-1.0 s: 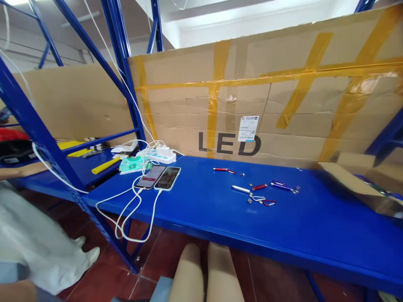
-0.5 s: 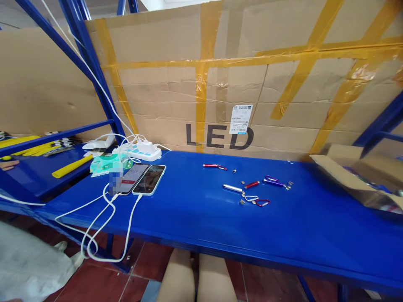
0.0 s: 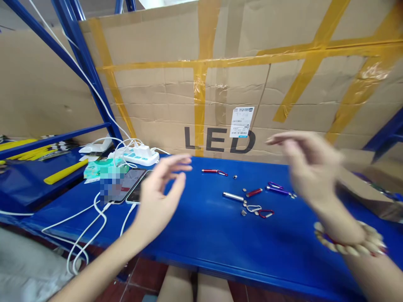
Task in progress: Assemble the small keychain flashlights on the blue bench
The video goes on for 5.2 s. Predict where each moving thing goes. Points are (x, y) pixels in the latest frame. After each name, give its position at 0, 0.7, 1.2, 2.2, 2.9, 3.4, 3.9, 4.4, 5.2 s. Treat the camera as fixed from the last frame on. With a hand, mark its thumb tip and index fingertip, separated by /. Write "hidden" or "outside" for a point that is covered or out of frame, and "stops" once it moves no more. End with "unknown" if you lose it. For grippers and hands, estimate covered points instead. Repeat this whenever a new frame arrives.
silver flashlight body: (233, 196) (233, 196) (233, 196) (226, 180) (225, 186) (230, 186) stops
small silver button battery: (244, 190) (244, 190) (244, 190) (244, 190) (244, 190) (242, 195) (238, 184) (234, 188) (236, 188)

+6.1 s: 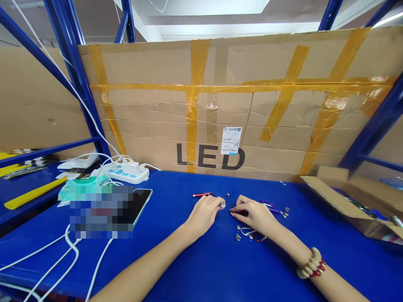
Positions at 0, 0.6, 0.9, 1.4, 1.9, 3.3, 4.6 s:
left hand: (220, 206)/(224, 206) (225, 212)/(226, 209) (224, 210)/(226, 208) (224, 211)/(221, 207) (226, 212)/(226, 208) (217, 202)/(220, 197) (220, 204)/(220, 201)
right hand: (233, 213)/(230, 213) (234, 209)/(229, 206) (233, 210)/(226, 208) (240, 227)/(237, 225) (234, 218)/(236, 219) (240, 197)/(236, 192) (231, 207)/(226, 203)

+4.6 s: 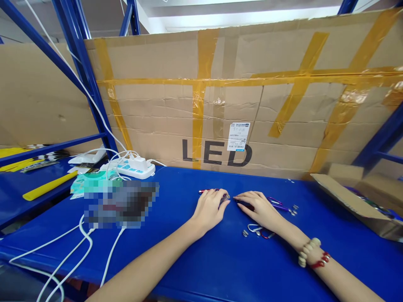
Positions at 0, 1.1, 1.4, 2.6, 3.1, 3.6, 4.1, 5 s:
silver flashlight body: (225, 198) (217, 196) (224, 198) (232, 205) (232, 204) (234, 210) (232, 207) (231, 214)
small dark metal flashlight part: (234, 198) (235, 205) (235, 205) (236, 204) (236, 204) (237, 211) (234, 207) (237, 215)
left hand: (228, 200)/(227, 198) (223, 198)/(219, 197) (226, 201)/(223, 199) (232, 207)/(235, 207) (234, 207)/(237, 207) (233, 212)/(237, 212) (231, 207)/(236, 205) (233, 215)/(234, 216)
right hand: (238, 203)/(233, 199) (237, 208)/(233, 207) (234, 210)/(235, 209) (239, 203)/(237, 203) (239, 205)/(238, 207) (236, 210)/(239, 213) (236, 209)/(238, 209) (242, 209)/(240, 212)

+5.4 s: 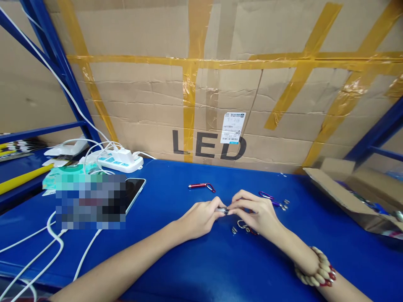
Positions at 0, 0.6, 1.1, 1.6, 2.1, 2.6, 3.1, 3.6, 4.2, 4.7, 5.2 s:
silver flashlight body: (221, 210) (225, 206) (224, 202) (220, 198) (223, 198) (221, 198) (225, 202) (227, 210) (225, 214) (227, 209) (224, 199)
small dark metal flashlight part: (226, 211) (228, 207) (228, 201) hidden hidden hidden hidden hidden hidden hidden hidden
silver flashlight end cap: (234, 230) (234, 230) (234, 230) (234, 230) (233, 222) (230, 198) (228, 202) (231, 210) (228, 214) (228, 207) (228, 199)
left hand: (222, 212)/(223, 212) (225, 210)/(230, 205) (223, 204)/(226, 202) (222, 201)/(224, 199) (224, 202)/(224, 198) (225, 205)/(224, 198) (225, 205)/(226, 203) (226, 213)/(229, 212) (224, 215)/(226, 214) (222, 210)/(231, 206) (223, 202)/(229, 199)
right hand: (231, 207)/(229, 210) (227, 211)/(232, 214) (230, 201)/(232, 203) (231, 216)/(232, 213) (230, 220)/(232, 221) (232, 199)/(232, 199) (230, 205)/(231, 205) (229, 211)/(234, 211) (227, 213)/(231, 215) (226, 213)/(235, 218) (228, 203)/(233, 208)

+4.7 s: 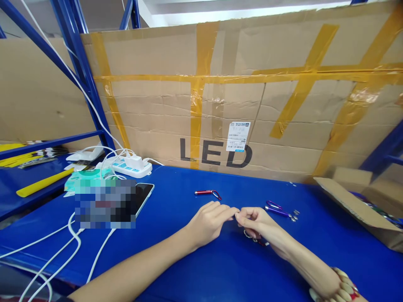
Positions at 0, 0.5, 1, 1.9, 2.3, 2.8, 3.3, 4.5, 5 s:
silver flashlight body: (233, 216) (230, 206) (230, 207) (234, 217) (233, 213) (231, 209) (231, 212) stops
right hand: (232, 219)/(241, 225) (234, 210)/(239, 215) (236, 208)/(236, 209) (234, 222)/(239, 223) (233, 214)/(238, 223) (233, 211)/(232, 206) (235, 213)/(234, 211) (235, 215)/(236, 214) (235, 217)/(235, 215)

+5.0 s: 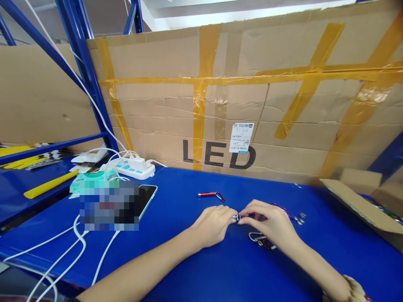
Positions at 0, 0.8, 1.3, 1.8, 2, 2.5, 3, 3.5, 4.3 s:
silver flashlight body: (235, 217) (236, 218) (238, 220) (237, 215) (238, 215) (237, 221) (239, 218) (236, 215) (232, 225)
silver flashlight end cap: (238, 217) (240, 219) (242, 220) (241, 216) (242, 215) (241, 221) (242, 219) (239, 216) (240, 226)
left hand: (233, 220)/(234, 220) (236, 221)/(238, 221) (238, 221)/(241, 221) (236, 217)/(237, 218) (236, 216)/(239, 215) (235, 223)/(240, 222) (236, 219)/(242, 214) (235, 218)/(238, 217) (239, 228)/(241, 228)
right hand: (240, 220)/(240, 218) (241, 220)/(242, 218) (243, 221)/(243, 220) (243, 217)/(242, 216) (245, 216)/(243, 215) (240, 220)/(242, 222) (239, 220)/(243, 226) (239, 217)/(243, 223) (241, 225)/(246, 235)

